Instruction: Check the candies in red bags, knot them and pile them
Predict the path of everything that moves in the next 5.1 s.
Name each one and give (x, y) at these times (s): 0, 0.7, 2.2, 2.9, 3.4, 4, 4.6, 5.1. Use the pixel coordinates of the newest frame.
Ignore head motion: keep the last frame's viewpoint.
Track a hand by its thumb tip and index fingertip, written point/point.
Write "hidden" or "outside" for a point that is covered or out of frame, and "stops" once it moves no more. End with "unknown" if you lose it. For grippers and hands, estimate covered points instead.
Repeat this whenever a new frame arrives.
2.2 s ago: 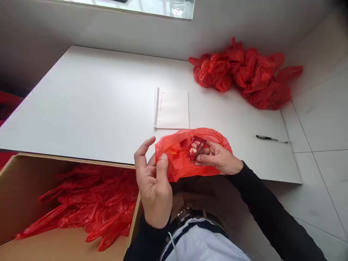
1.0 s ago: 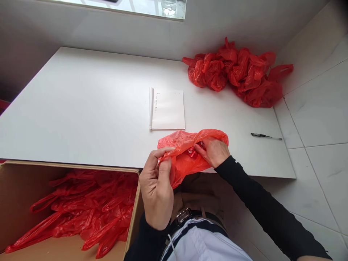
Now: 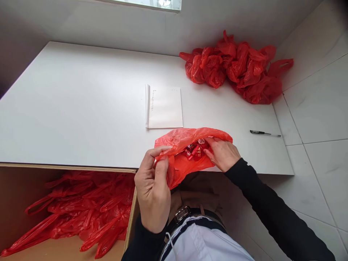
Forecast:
red plastic bag of candies: (189, 152) (189, 153) (189, 151) (190, 153) (188, 152) (182, 153) (179, 153) (179, 153)
left hand: (164, 155)/(170, 153) (165, 156)/(171, 154) (172, 159)/(162, 144) (172, 163)/(168, 152) (161, 160)/(157, 150) (158, 159)/(146, 146) (157, 158)/(146, 145) (155, 156)/(145, 144)
right hand: (208, 148)/(206, 140) (207, 146)/(205, 141) (211, 152)/(206, 145) (210, 150)/(211, 150) (211, 148)/(213, 137) (191, 155)/(183, 150) (183, 157)/(177, 155) (182, 148)/(178, 146)

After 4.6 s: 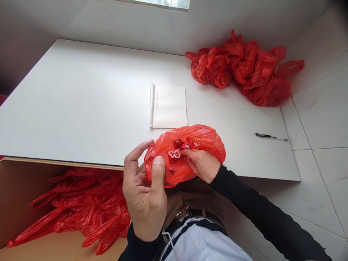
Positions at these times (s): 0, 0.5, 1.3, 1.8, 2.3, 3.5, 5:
red plastic bag of candies: (183, 154) (183, 153) (181, 154) (181, 154) (183, 153) (184, 157) (191, 156)
left hand: (162, 158)/(152, 145) (160, 156)/(150, 144) (160, 157)/(151, 145) (160, 156)/(151, 143) (161, 156)/(152, 143) (164, 156)/(154, 144) (171, 162)/(157, 149)
right hand: (187, 158)/(180, 155) (185, 149)/(181, 146) (181, 145)/(182, 142) (184, 155)/(184, 147) (174, 145)/(179, 142) (191, 156)/(186, 154) (208, 153)/(212, 141)

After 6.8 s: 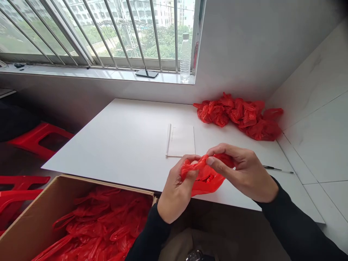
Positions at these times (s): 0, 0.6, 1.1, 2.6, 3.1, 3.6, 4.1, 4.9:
red plastic bag of candies: (204, 176) (195, 169) (197, 175) (180, 190) (121, 211) hidden hidden hidden
red plastic bag of candies: (220, 117) (220, 117) (220, 117) (220, 117) (220, 117) (217, 114) (214, 136) (213, 176)
left hand: (199, 164)/(205, 163) (171, 154)/(176, 163) unknown
right hand: (209, 161)/(207, 160) (232, 144)/(227, 151) (199, 157)/(193, 152) unknown

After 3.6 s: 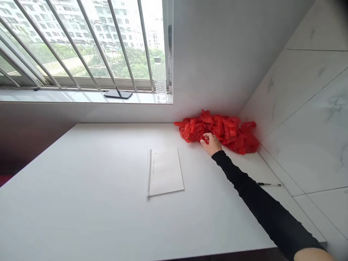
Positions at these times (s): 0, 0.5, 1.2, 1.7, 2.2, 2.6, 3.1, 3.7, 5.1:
red plastic bag of candies: (203, 134) (205, 162) (213, 221) (204, 211) (208, 215) (207, 216) (207, 226) (211, 229) (207, 227)
right hand: (202, 140)/(204, 136) (215, 163)/(213, 162) (231, 206)/(223, 200) (232, 207)/(227, 201) (235, 210)/(231, 196) (251, 193)/(246, 190) (223, 234)/(214, 234) (220, 224)/(212, 213) (216, 215)/(208, 203)

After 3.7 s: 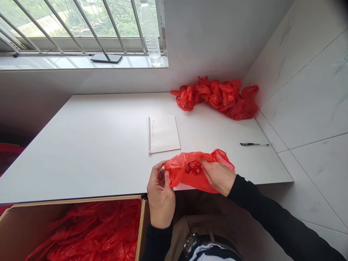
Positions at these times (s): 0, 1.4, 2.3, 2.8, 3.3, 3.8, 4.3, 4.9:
left hand: (173, 168)/(171, 163) (171, 171)/(165, 161) (176, 173)/(167, 172) (171, 179)/(159, 170) (175, 179)/(165, 169) stops
right hand: (204, 169)/(199, 164) (201, 163)/(196, 157) (200, 167)/(195, 168) (199, 162)/(196, 166) unknown

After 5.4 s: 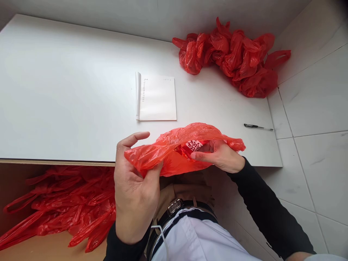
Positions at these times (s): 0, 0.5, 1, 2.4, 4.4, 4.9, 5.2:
red plastic bag of candies: (184, 150) (184, 151) (183, 150) (182, 150) (178, 157) stops
left hand: (163, 153)/(149, 137) (163, 152)/(149, 136) (161, 152)/(151, 141) (162, 152)/(148, 137) (147, 179)/(136, 163) (151, 174)/(141, 159) (145, 172)/(136, 157)
right hand: (192, 154)/(186, 142) (193, 156)/(187, 147) (198, 140)/(192, 151) (201, 137)/(192, 152) (181, 154)/(175, 148) (181, 156)/(177, 147) (184, 151)/(181, 150)

